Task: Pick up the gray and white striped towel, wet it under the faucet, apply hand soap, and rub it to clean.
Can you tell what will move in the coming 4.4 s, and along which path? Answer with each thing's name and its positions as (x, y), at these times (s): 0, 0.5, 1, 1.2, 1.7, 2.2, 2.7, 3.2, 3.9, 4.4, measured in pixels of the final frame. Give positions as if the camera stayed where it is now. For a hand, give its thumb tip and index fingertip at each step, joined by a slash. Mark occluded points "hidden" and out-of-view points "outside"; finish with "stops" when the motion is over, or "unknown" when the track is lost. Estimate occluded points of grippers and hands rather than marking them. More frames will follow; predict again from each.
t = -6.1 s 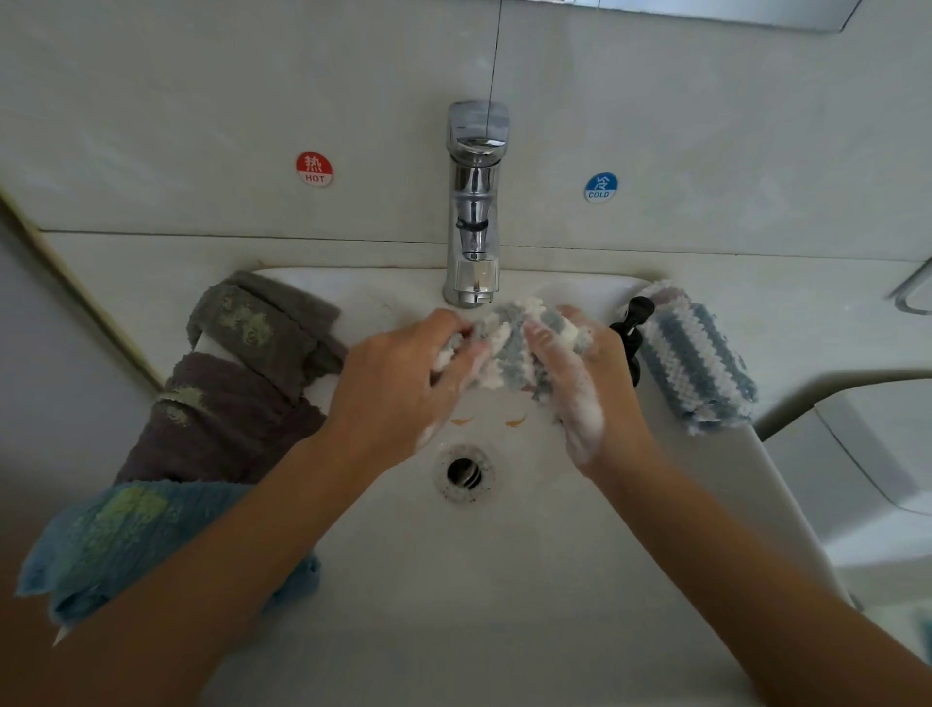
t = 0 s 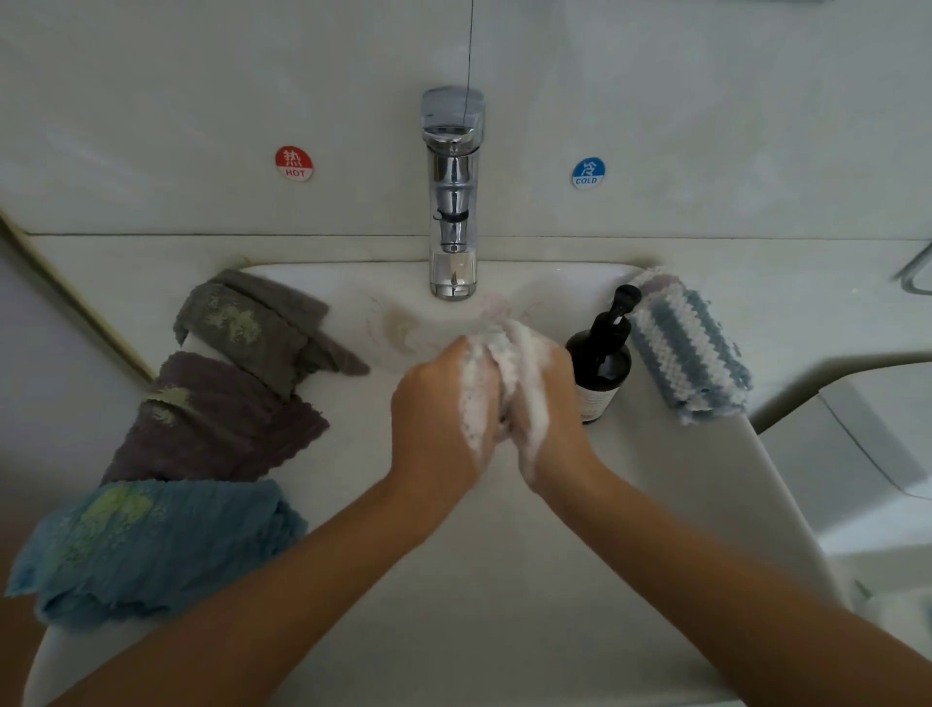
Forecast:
gray and white striped towel: hidden (472, 349) (450, 355) (454, 358) (467, 375) (474, 381) (479, 390) (450, 380) (452, 388) (484, 363)

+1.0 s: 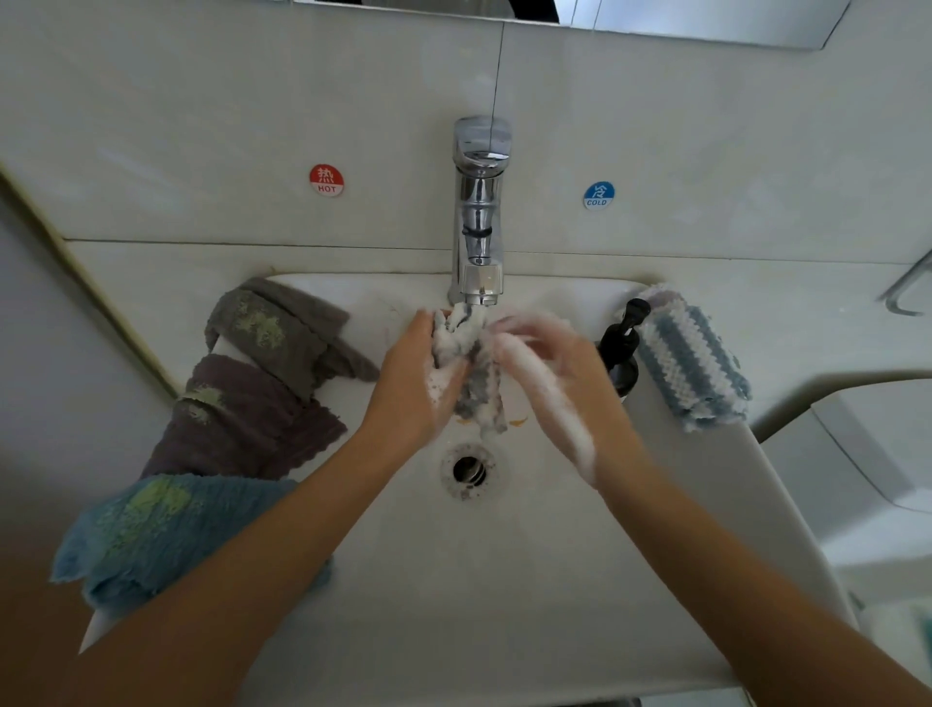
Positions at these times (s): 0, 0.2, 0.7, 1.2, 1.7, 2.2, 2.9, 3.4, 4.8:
gray and white striped towel: (470, 361) (475, 364) (486, 381) (493, 386) (499, 395) (471, 385) (473, 393) (503, 369) (484, 385)
left hand: (470, 343)/(458, 331) (466, 341)/(463, 333) (486, 352)/(473, 359) (493, 358)/(477, 370) (484, 358)/(468, 346) (473, 333)/(480, 348) (462, 326)/(481, 365) (489, 354)/(483, 337) (497, 346)/(486, 364)
right hand: (488, 324)/(486, 319) (509, 264)/(521, 242) (479, 153)/(472, 141) (487, 105)/(469, 125) (488, 102)/(470, 123) (486, 333)/(466, 333) (478, 337)/(470, 375) (526, 332)/(501, 320) (505, 314)/(492, 364)

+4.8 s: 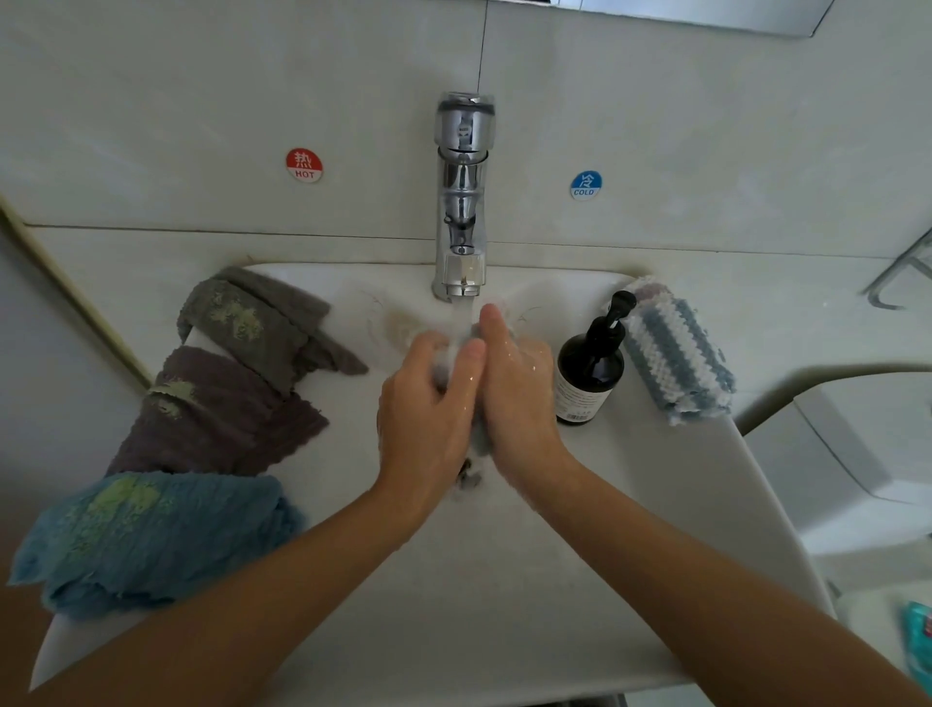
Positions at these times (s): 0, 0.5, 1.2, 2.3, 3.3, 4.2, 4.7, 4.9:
gray and white striped towel: (466, 379) (461, 380) (439, 356) (477, 360) (469, 364) (472, 353) (462, 366) (467, 373)
left hand: (478, 339)/(468, 357) (457, 334)/(455, 342) (412, 305)/(423, 313) (491, 347)/(498, 340) (445, 326)/(447, 334) (476, 331)/(460, 330) (447, 316)/(458, 329) (450, 322)/(463, 344)
right hand: (488, 306)/(474, 357) (475, 324)/(452, 344) (432, 335)/(455, 292) (493, 319)/(473, 330) (478, 334)/(475, 298) (497, 322)/(493, 319) (469, 320)/(457, 336) (458, 314)/(453, 366)

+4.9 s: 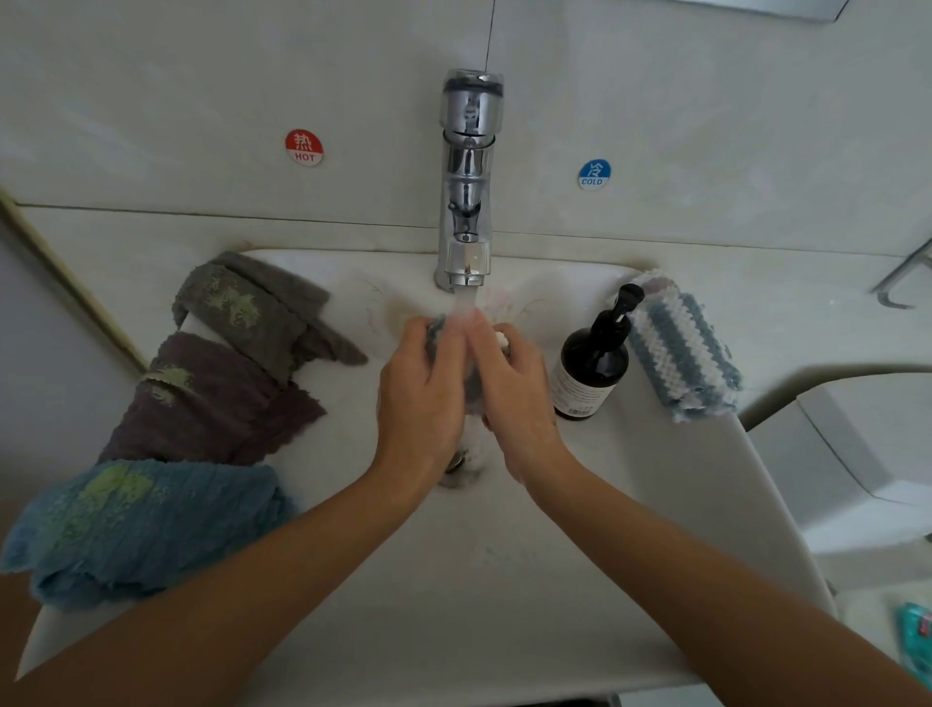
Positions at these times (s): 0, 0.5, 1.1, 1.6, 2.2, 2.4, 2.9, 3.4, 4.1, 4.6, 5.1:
gray and white striped towel: (469, 364) (465, 359) (459, 366) (467, 359) (457, 346) (464, 358) (466, 374) (456, 346) (441, 360) (462, 364) (447, 357)
left hand: (453, 312)/(466, 336) (442, 305)/(451, 327) (449, 309)/(472, 334) (450, 302)/(462, 329) (441, 310)/(437, 300) (459, 357)/(459, 301) (444, 311)/(464, 366) (443, 316)/(436, 295) (417, 292)/(444, 326) (442, 309)/(439, 305) (421, 284)/(450, 322)
right hand: (461, 304)/(455, 357) (476, 320)/(464, 328) (467, 315)/(455, 342) (474, 315)/(467, 335) (442, 327)/(461, 289) (462, 306)/(477, 303) (483, 308)/(483, 359) (464, 324)/(460, 332) (446, 325)/(444, 331) (471, 315)/(453, 354) (442, 327)/(467, 302)

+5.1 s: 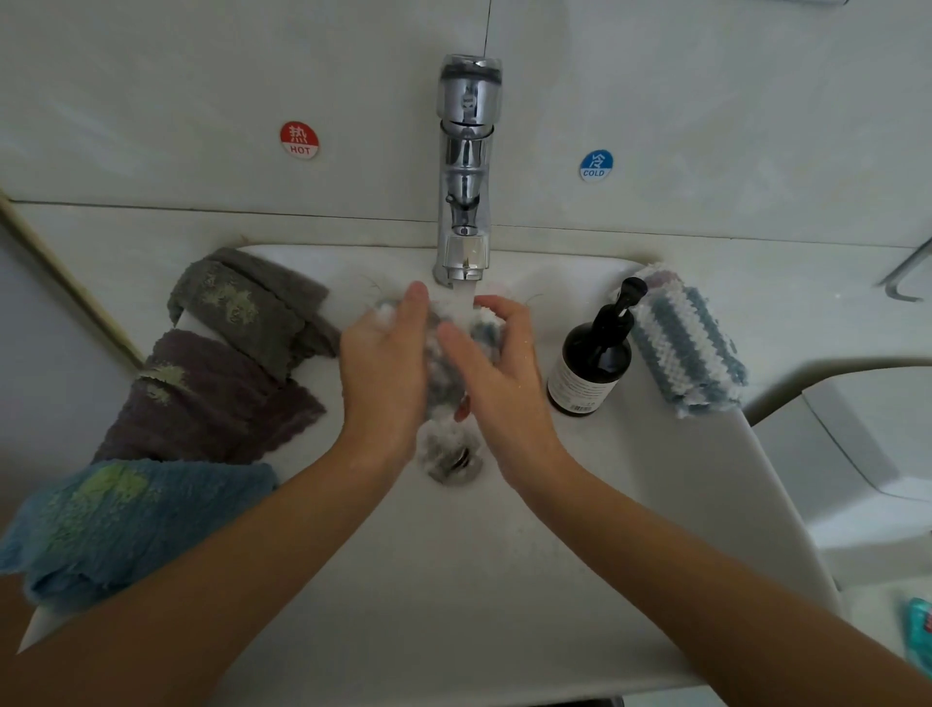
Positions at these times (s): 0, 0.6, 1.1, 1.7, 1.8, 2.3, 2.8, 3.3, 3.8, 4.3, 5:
gray and white striped towel: (446, 354) (474, 358) (456, 374) (471, 357) (471, 352) (463, 368) (458, 359) (462, 350) (462, 368) (447, 359) (423, 343)
left hand: (419, 279)/(449, 318) (478, 312)/(466, 297) (431, 303)/(450, 331) (448, 292)/(449, 321) (449, 289)/(446, 315) (444, 306)/(458, 317) (443, 318)/(443, 305) (472, 315)/(470, 281) (456, 309)/(468, 327) (436, 299)/(457, 331) (393, 282)/(405, 255)
right hand: (441, 323)/(466, 297) (494, 287)/(468, 345) (463, 313)/(450, 337) (495, 303)/(481, 328) (503, 302)/(491, 324) (465, 313)/(444, 343) (456, 330)/(450, 329) (456, 349)/(437, 340) (470, 328)/(448, 334) (448, 316)/(444, 326) (407, 366)/(419, 340)

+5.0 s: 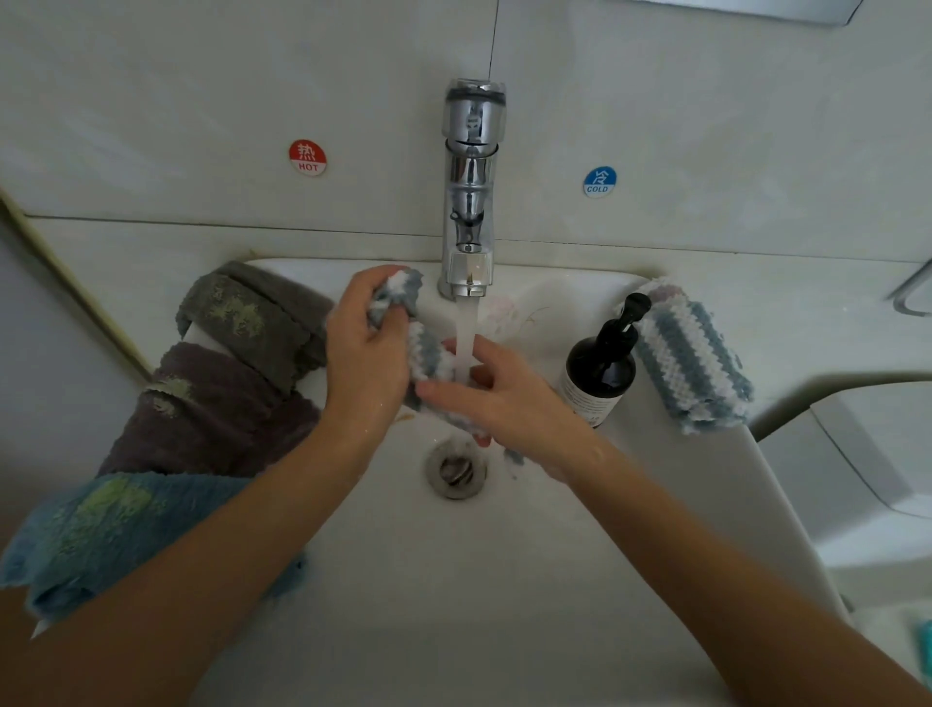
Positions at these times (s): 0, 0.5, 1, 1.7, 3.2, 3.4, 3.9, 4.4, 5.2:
gray and white striped towel: (427, 357) (471, 362) (460, 360) (482, 350) (457, 365) (460, 374) (468, 370) (471, 368) (464, 361)
left hand: (397, 296)/(410, 270) (435, 313)/(458, 319) (471, 316)/(478, 346) (463, 316)/(468, 322) (450, 322)/(458, 320) (448, 321)/(468, 365) (451, 309)/(463, 326) (442, 299)/(476, 330) (462, 385)/(470, 306)
right hand: (410, 380)/(423, 354) (490, 314)/(474, 341) (487, 309)/(468, 357) (506, 312)/(492, 329) (464, 317)/(444, 344) (453, 315)/(426, 367) (467, 318)/(473, 348) (460, 357)/(459, 320) (472, 306)/(468, 332)

